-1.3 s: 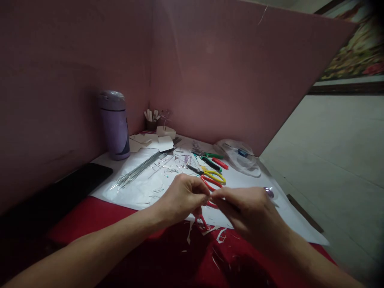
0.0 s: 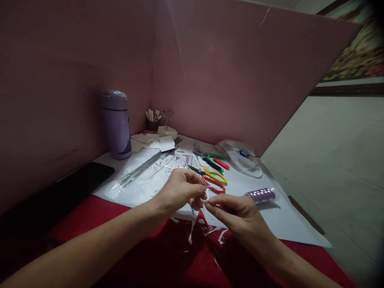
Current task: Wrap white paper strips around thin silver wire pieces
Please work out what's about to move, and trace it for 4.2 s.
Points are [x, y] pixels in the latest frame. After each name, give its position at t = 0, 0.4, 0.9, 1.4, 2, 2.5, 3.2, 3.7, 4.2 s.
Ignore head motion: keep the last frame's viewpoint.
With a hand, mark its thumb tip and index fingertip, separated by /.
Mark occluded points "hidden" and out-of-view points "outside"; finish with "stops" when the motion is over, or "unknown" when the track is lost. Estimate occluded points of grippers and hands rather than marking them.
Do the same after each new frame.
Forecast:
thin wrapped wire piece: [206, 199] [212, 192] [212, 191] [212, 191] [207, 198] [212, 192] [209, 196] [213, 167] [216, 171]
left hand: [209, 191]/[208, 192] [211, 193]/[210, 194] [213, 193]/[211, 194] [213, 192]/[211, 193] [210, 192]/[209, 194] [213, 194]/[212, 195] [210, 195]/[210, 196] [214, 167]/[215, 166] [218, 173]/[216, 173]
right hand: [209, 202]/[204, 206] [208, 204]/[205, 208] [209, 198]/[207, 203] [211, 197]/[208, 201] [208, 206]/[205, 211] [210, 201]/[208, 206] [214, 202]/[210, 208] [213, 174]/[210, 177] [216, 173]/[212, 175]

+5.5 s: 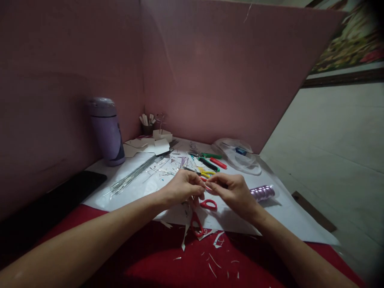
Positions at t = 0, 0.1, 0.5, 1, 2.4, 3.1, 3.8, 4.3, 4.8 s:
left hand: [204, 192]/[206, 192] [208, 191]/[207, 193] [205, 186]/[205, 189] [198, 183]/[198, 183] [197, 190]/[200, 189] [206, 184]/[203, 186] [199, 186]/[201, 184] [207, 185]/[205, 185] [208, 191]/[208, 193]
right hand: [208, 184]/[206, 187] [208, 183]/[209, 186] [205, 185]/[206, 188] [203, 186]/[202, 191] [205, 194]/[202, 200] [204, 183]/[205, 187] [202, 187]/[198, 192] [202, 186]/[202, 192] [206, 182]/[207, 187]

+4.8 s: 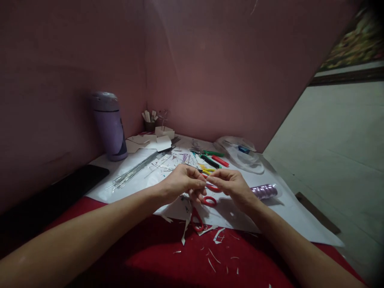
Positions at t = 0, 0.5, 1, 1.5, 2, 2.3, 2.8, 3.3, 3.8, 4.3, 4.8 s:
thin wrapped wire piece: [209, 184] [212, 185] [212, 189] [201, 178] [210, 181] [211, 184] [214, 186] [203, 180] [210, 183] [201, 179] [198, 186]
left hand: [209, 187]/[209, 189] [211, 187]/[208, 189] [209, 190]/[206, 193] [201, 173]/[201, 173] [198, 177]/[214, 183] [204, 187]/[213, 191] [207, 198]/[218, 212] [200, 172]/[202, 176] [211, 187]/[208, 190] [201, 180]/[200, 178] [192, 182]/[197, 186]
right hand: [207, 178]/[208, 183] [206, 179]/[205, 183] [208, 177]/[207, 179] [204, 183]/[204, 190] [210, 182]/[209, 183] [215, 182]/[213, 183] [213, 186]/[210, 187] [204, 190]/[200, 194] [209, 177]/[207, 180] [200, 184]/[195, 188] [202, 189]/[197, 192]

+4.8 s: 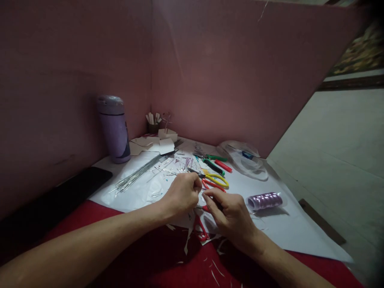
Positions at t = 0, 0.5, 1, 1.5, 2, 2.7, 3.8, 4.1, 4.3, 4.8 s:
thin wrapped wire piece: [202, 193] [204, 193] [215, 195] [205, 186] [211, 192] [206, 188] [205, 187] [210, 187] [201, 188] [211, 190]
left hand: [196, 189]/[201, 193] [197, 196]/[200, 200] [214, 201]/[213, 203] [206, 184]/[205, 185] [209, 197]/[209, 199] [203, 193]/[205, 194] [200, 194]/[205, 194] [209, 188]/[209, 192] [202, 183]/[203, 184] [212, 194]/[211, 197]
right hand: [206, 197]/[200, 200] [205, 196]/[212, 206] [213, 184]/[216, 191] [204, 189]/[204, 197] [212, 186]/[212, 192] [211, 189]/[205, 191] [210, 193]/[205, 195] [208, 184]/[205, 188] [203, 194]/[197, 197] [211, 185]/[208, 190]

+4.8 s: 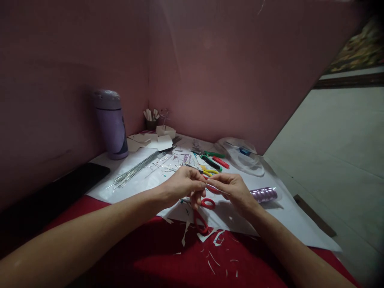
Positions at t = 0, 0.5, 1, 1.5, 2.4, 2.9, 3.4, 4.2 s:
thin wrapped wire piece: [208, 185] [208, 183] [215, 182] [208, 175] [208, 179] [206, 177] [211, 179] [212, 178]
left hand: [209, 188]/[208, 191] [208, 185]/[207, 186] [209, 181]/[214, 186] [209, 173]/[206, 177] [212, 181]/[207, 184] [210, 186]/[206, 175] [201, 188]/[206, 186] [207, 178]/[205, 181]
right hand: [208, 180]/[206, 184] [204, 185]/[200, 191] [214, 183]/[209, 179] [209, 183]/[201, 172] [208, 180]/[207, 186] [209, 178]/[208, 185] [210, 178]/[210, 185] [211, 177]/[210, 181]

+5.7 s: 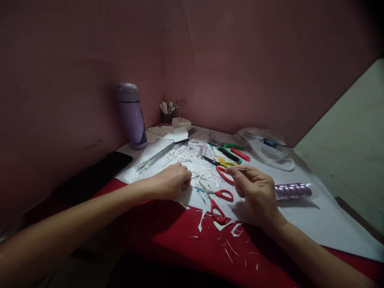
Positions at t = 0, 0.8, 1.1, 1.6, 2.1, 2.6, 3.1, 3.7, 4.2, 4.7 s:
small white paper strip: hidden [219, 164] [226, 170] [222, 169] [221, 172] [220, 172] [220, 173] [221, 172] stops
left hand: [180, 186]/[185, 190] [225, 169]/[220, 171] [228, 172]/[224, 173] [228, 175]/[223, 169] [223, 177]/[224, 175] [222, 178]/[221, 175] [221, 178]/[223, 176] [222, 179]/[225, 175] [226, 174]/[225, 176] [225, 173]/[224, 174]
right hand: [230, 168]/[228, 171] [231, 166]/[228, 170] [231, 165]/[228, 172] [228, 167]/[225, 171] [226, 169]/[225, 173] [225, 171]/[223, 175] [224, 171]/[223, 175] [225, 170]/[222, 176] [225, 169]/[221, 176] [225, 170]/[223, 174]

